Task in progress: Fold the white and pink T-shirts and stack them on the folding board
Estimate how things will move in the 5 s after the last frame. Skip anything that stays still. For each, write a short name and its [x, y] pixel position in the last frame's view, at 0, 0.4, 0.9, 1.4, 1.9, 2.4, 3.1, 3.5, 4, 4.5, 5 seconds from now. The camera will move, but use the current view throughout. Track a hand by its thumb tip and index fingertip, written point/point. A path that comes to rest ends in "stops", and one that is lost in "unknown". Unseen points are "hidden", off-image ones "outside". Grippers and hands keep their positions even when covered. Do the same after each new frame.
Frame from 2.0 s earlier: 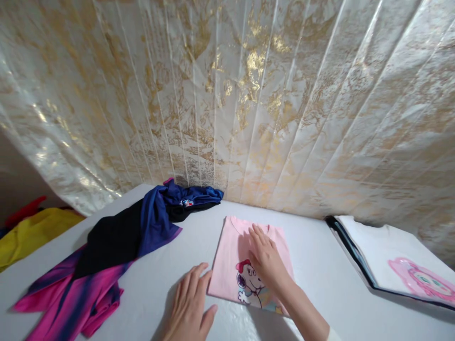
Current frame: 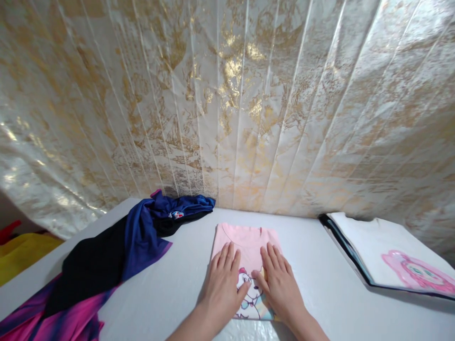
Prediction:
left hand: [247, 283]/[240, 252] [244, 281]/[240, 251] [268, 247]/[268, 238] [265, 246]/[269, 235] [269, 248]/[272, 236] [275, 251]/[279, 238] [230, 258]/[230, 239] [240, 267]/[234, 244] [236, 247]/[230, 229] [233, 243]/[227, 227] [233, 273]/[233, 252]
right hand: [253, 271]/[261, 250] [280, 250]/[275, 240] [271, 228]/[269, 232] [280, 232]/[279, 229] [298, 295]/[305, 311] [293, 292]/[283, 271] [273, 278]/[271, 256] [249, 259]/[258, 240] [249, 246]/[256, 231] [248, 245]/[256, 231] [240, 274]/[246, 253]

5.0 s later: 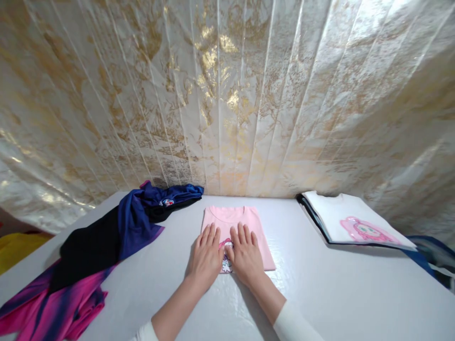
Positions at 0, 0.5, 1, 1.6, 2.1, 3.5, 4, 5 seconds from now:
light pink Snoopy T-shirt: [235, 237] [234, 240] [239, 252] [343, 213] [352, 214] [361, 219] stops
blue and magenta gradient jersey: [121, 250] [121, 250] [121, 250] [121, 250] [121, 250] [121, 250] [106, 261] [203, 268]
black garment: [89, 246] [89, 246] [89, 246] [89, 246] [89, 246] [89, 246] [89, 246] [124, 259]
left hand: [221, 247]/[221, 231] [201, 249]/[200, 245] [205, 253]/[209, 233] [311, 218]/[308, 194] [342, 225]/[335, 221] [289, 275]/[295, 264] [140, 220]/[140, 206] [181, 250]/[191, 236]
right hand: [226, 247]/[232, 230] [259, 241]/[262, 230] [258, 238]/[260, 234] [363, 203]/[343, 198] [379, 217]/[369, 216] [313, 209]/[315, 202] [231, 252]/[228, 238] [233, 251]/[229, 230]

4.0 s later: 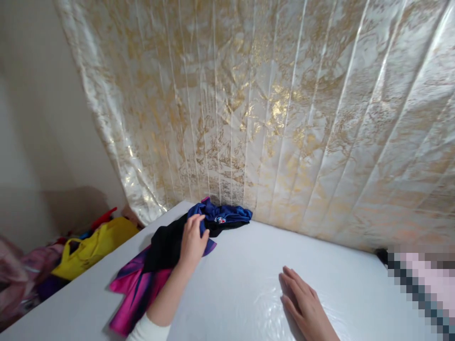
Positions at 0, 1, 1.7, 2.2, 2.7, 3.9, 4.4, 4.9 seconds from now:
blue and magenta gradient jersey: [178, 258] [252, 300] [285, 312] [282, 313] [259, 295] [289, 313] [304, 322] [310, 258]
black garment: [166, 244] [194, 261] [181, 245] [197, 253] stops
left hand: [204, 230]/[205, 217] [235, 271]/[243, 258] [195, 243]/[208, 232] unknown
right hand: [284, 294]/[279, 274] [289, 294]/[283, 266] [378, 292]/[407, 312] [343, 303]/[325, 290] [311, 283]/[302, 274] [366, 305]/[373, 301] [405, 327]/[403, 325] outside

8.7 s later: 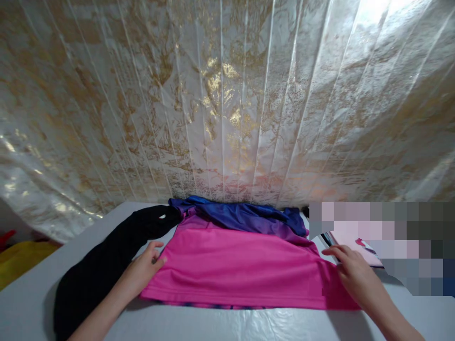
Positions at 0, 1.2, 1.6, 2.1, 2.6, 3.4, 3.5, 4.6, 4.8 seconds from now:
blue and magenta gradient jersey: [240, 256] [237, 260] [240, 257] [239, 249] stops
left hand: [167, 257]/[165, 248] [207, 318]/[205, 318] [197, 287]/[205, 279] [223, 284]/[230, 261] [254, 295]/[269, 284] [292, 293]/[301, 283] [309, 306]/[312, 281] [308, 315]/[307, 288] [309, 314]/[306, 283]
right hand: [327, 263]/[318, 258] [245, 311]/[236, 312] [278, 277]/[269, 272] [294, 258]/[287, 254] [290, 267]/[281, 265] [295, 255]/[287, 249] [295, 255]/[287, 247] [313, 258]/[304, 256] [319, 263]/[310, 263]

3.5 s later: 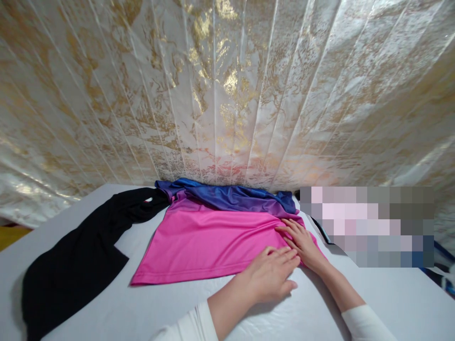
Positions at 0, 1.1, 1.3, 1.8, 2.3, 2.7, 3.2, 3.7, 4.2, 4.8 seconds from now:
blue and magenta gradient jersey: [229, 232] [227, 233] [228, 236] [228, 236] [228, 236] [228, 236] [229, 250] [229, 274] [226, 266] [226, 266]
left hand: [297, 285]/[301, 262] [295, 293]/[296, 268] [296, 291]/[295, 264] [256, 256]/[266, 242] [187, 254]/[197, 237] [150, 255]/[161, 256] [173, 264]/[185, 252] [165, 331]/[174, 293] [178, 340]/[187, 289] outside/[261, 325]
right hand: [286, 237]/[278, 229] [303, 240]/[294, 238] [308, 245]/[300, 244] [294, 249]/[284, 246] [279, 265]/[271, 271] [245, 272]/[237, 280] [223, 303]/[208, 305] outside/[207, 332] [260, 299]/[255, 267] [276, 257]/[269, 240]

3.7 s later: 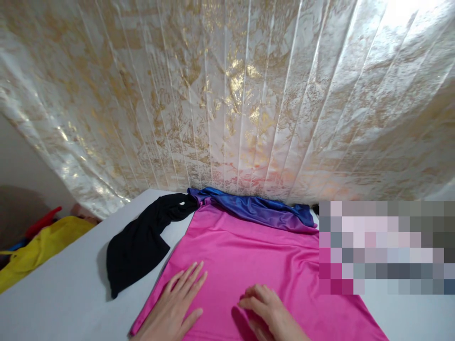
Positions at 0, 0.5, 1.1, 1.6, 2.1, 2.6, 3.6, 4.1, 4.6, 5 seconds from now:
blue and magenta gradient jersey: [252, 265] [248, 263] [248, 263] [248, 263] [248, 263] [248, 263] [251, 266] [247, 279] [243, 266] [243, 266]
left hand: [200, 306]/[208, 274] [212, 312]/[218, 273] outside/[281, 311] [285, 329]/[287, 289] [274, 296]/[276, 269] [238, 268]/[242, 250] [219, 271]/[218, 245] outside/[186, 306] [212, 330]/[228, 294] [210, 212]/[212, 205]
right hand: [243, 324]/[234, 311] [278, 296]/[274, 268] [294, 261]/[286, 247] [288, 228]/[290, 217] [293, 261]/[290, 242] [298, 260]/[299, 243] [259, 339]/[245, 293] outside [242, 320]/[230, 277] [279, 220]/[277, 211]

